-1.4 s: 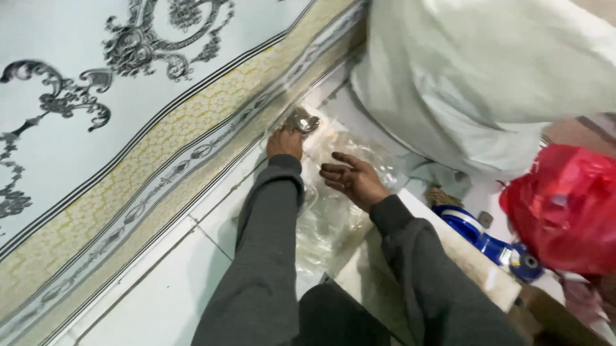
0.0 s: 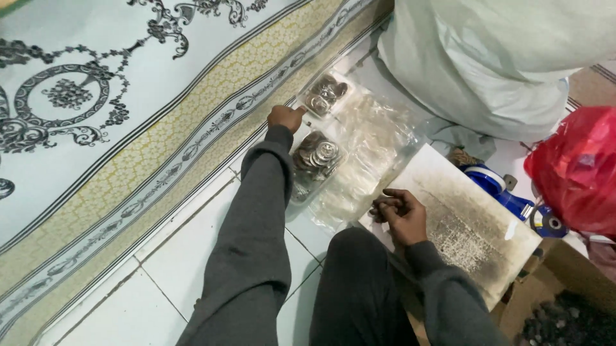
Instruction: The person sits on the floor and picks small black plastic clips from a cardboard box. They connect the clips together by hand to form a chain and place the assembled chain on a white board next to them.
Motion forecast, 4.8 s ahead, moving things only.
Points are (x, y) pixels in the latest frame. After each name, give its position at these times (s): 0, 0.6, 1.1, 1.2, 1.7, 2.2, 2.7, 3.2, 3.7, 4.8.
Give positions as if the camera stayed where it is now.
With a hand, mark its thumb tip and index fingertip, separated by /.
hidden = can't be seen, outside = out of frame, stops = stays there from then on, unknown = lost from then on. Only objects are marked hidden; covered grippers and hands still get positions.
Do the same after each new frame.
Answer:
small clear bag of metal rings: (324, 94) (322, 94) (291, 125) (283, 131) (268, 144) (268, 144) (268, 144) hidden hidden hidden
clear plastic tub: (322, 97) (320, 96) (288, 124) (282, 131) (268, 139) stops
clear bag of shiny metal rings: (318, 154) (318, 154) (318, 154) (318, 154) (318, 154) (312, 154) (300, 157) (264, 143) (268, 137) (271, 138)
left hand: (304, 109)/(298, 118) (302, 111)/(302, 116) (275, 136)/(273, 146) (262, 146)/(262, 155) (254, 168)/(246, 175) (301, 169)/(284, 173) (277, 168)/(276, 169) (249, 158)/(236, 156) (261, 160)/(254, 148) (355, 172)/(344, 156)
right hand: (380, 207)/(382, 191) (377, 205)/(379, 190) (377, 206)/(379, 192) (376, 206)/(377, 192) (374, 208)/(375, 192) (337, 158)/(344, 150) (311, 145)/(316, 147) (288, 156)/(289, 131) (279, 181)/(262, 156) (402, 261)/(394, 241)

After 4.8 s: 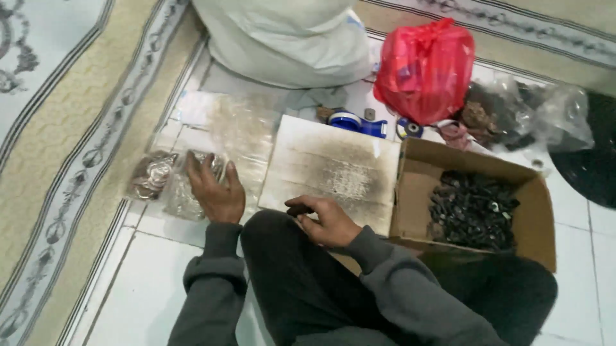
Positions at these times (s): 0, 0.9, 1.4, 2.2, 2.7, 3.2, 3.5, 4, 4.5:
small black plastic clip: hidden hidden hidden hidden hidden hidden hidden (433, 198) (412, 192)
left hand: (229, 163)/(210, 155) (367, 282)/(357, 276) (378, 262)/(367, 269) (425, 214)/(424, 201) (435, 212)/(432, 208) (435, 207)/(433, 200) (424, 197)/(422, 190) (419, 204)/(421, 198) (404, 191)/(402, 184)
right hand: (300, 216)/(286, 202) (404, 245)/(398, 234) (415, 239)/(410, 230) (452, 206)/(446, 198) (446, 209)/(443, 205) (440, 203)/(439, 198) (432, 199)/(430, 195) (432, 204)/(433, 200) (412, 189)/(417, 182)

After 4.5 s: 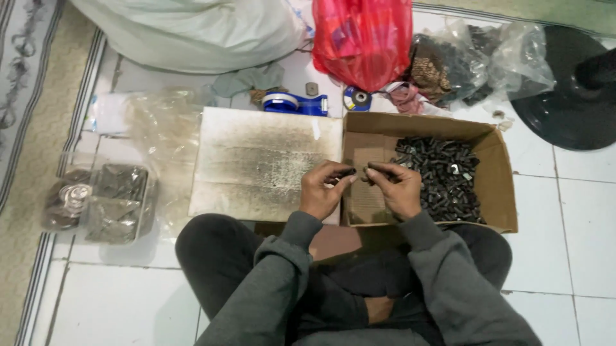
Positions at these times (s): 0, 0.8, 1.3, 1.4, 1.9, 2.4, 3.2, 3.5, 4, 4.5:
small black plastic clip: (366, 174) (334, 182) (343, 189) (344, 191) (335, 188) (283, 145) (246, 126) (246, 126) (241, 126) (241, 126)
left hand: (354, 176)/(350, 169) (333, 186)/(329, 177) (338, 190)/(339, 180) (338, 193)/(338, 183) (332, 190)/(329, 181) (280, 158)/(281, 143) (242, 141)/(231, 122) (245, 139)/(230, 122) (317, 149)/(316, 138) (386, 181)/(389, 170)
right hand: (365, 171)/(370, 162) (340, 185)/(342, 179) (350, 197)/(350, 185) (352, 194)/(353, 181) (339, 192)/(340, 184) (287, 148)/(286, 140) (260, 139)/(263, 110) (261, 139)/(263, 112) (322, 151)/(324, 133) (411, 174)/(411, 168)

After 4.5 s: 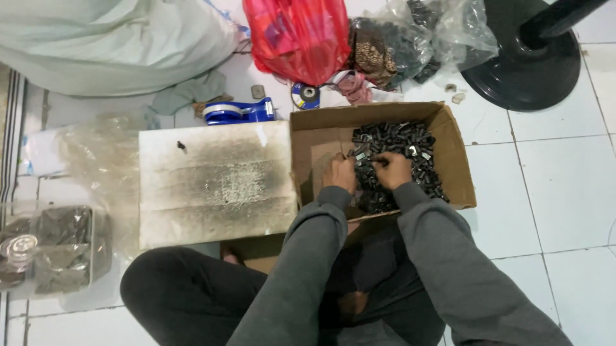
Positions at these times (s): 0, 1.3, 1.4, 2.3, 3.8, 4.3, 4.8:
small black plastic clip: (374, 161) (355, 170) (352, 175) (299, 189) (187, 182) (184, 161) (185, 159)
left hand: (352, 174)/(353, 163) (341, 177)/(340, 170) (336, 177)/(338, 171) (304, 184)/(297, 178) (192, 186)/(169, 171) (191, 167)/(164, 157) (191, 167)/(169, 159)
right hand: (377, 163)/(376, 156) (362, 166)/(369, 155) (361, 177)/(365, 167) (313, 187)/(311, 181) (213, 178)/(208, 163) (211, 167)/(213, 135) (217, 167)/(216, 138)

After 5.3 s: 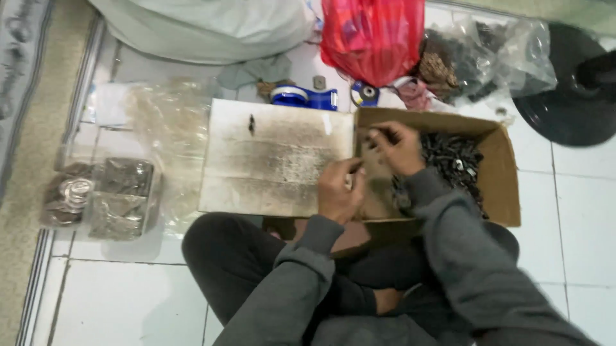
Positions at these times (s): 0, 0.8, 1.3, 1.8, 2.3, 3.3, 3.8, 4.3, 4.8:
small black plastic clip: hidden (393, 175) (390, 179) (391, 178) (375, 157) (253, 141) stops
left hand: (361, 169)/(360, 162) (395, 186)/(381, 171) (388, 183)/(385, 175) (390, 182)/(388, 177) (370, 161)/(373, 154) (257, 162)/(230, 131) (251, 158)/(235, 135) (316, 160)/(315, 146) (399, 202)/(390, 189)
right hand: (371, 133)/(372, 125) (394, 177)/(394, 167) (392, 178)/(390, 176) (393, 177)/(390, 178) (376, 153)/(378, 152) (269, 156)/(271, 149) (267, 157)/(267, 149) (329, 155)/(334, 139) (417, 172)/(416, 168)

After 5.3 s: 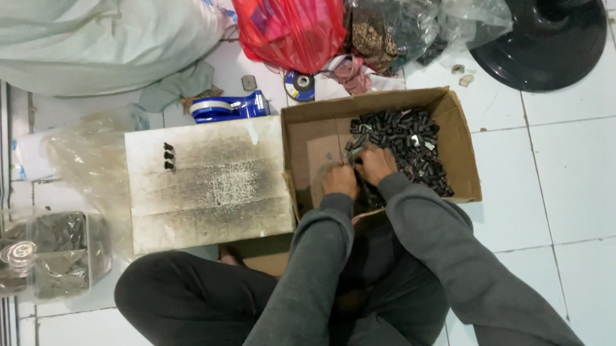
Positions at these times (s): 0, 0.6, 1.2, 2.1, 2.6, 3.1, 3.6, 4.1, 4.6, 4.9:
small black plastic clip: hidden (357, 151) (354, 156) (334, 159) (210, 177) (182, 169) (180, 168) (165, 173) stops
left hand: (351, 181)/(348, 178) (344, 160)/(339, 147) (347, 161)/(348, 155) (326, 163)/(328, 159) (198, 195)/(172, 173) (172, 189)/(143, 170) (177, 187)/(149, 170) (198, 177)/(182, 162) (337, 171)/(333, 174) (337, 156)/(332, 147)
right hand: (357, 166)/(358, 161) (367, 147)/(366, 141) (361, 158)/(361, 154) (342, 159)/(342, 152) (223, 182)/(223, 166) (211, 178)/(212, 176) (209, 181)/(205, 180) (226, 171)/(230, 167) (364, 140)/(368, 133) (353, 163)/(350, 158)

